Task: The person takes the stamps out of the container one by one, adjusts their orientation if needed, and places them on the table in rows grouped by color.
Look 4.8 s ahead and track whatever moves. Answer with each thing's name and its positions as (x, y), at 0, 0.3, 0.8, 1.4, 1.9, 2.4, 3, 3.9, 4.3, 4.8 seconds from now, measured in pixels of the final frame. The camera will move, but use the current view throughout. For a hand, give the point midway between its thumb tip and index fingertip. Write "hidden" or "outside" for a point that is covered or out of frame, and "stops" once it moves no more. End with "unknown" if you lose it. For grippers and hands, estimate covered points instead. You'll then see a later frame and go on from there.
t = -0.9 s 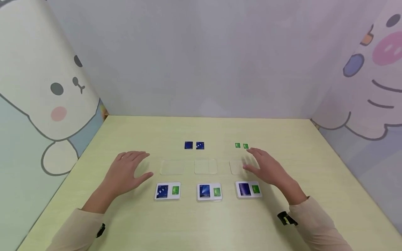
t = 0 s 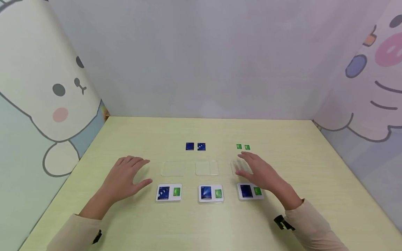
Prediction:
right hand: (239, 166) (234, 168) (227, 170) (221, 170) (214, 172) (207, 174) (200, 174) unknown

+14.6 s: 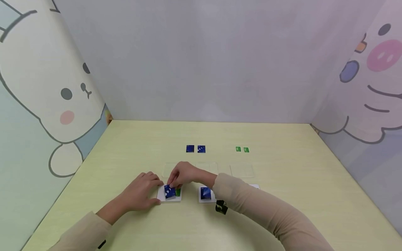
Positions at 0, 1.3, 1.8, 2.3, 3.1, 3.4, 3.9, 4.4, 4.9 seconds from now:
blue patterned stamp: (170, 191) (171, 188) (171, 184) (173, 182) (173, 179) (173, 178) (174, 174) (174, 172) (174, 171)
right hand: (168, 189) (170, 185) (170, 181) (171, 180) (171, 175) (172, 175) (173, 171) (173, 169) (174, 168)

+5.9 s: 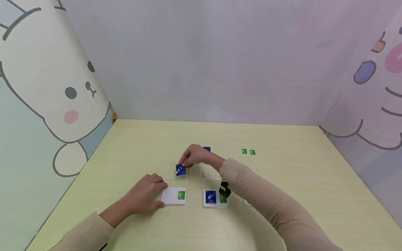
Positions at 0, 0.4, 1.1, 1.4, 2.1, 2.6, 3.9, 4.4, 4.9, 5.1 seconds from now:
blue patterned stamp: (181, 170) (180, 168) (180, 164) (181, 163) (181, 160) (182, 157) (183, 153) stops
right hand: (181, 166) (180, 164) (180, 161) (180, 159) (181, 157) (182, 154) (184, 150) (185, 150) stops

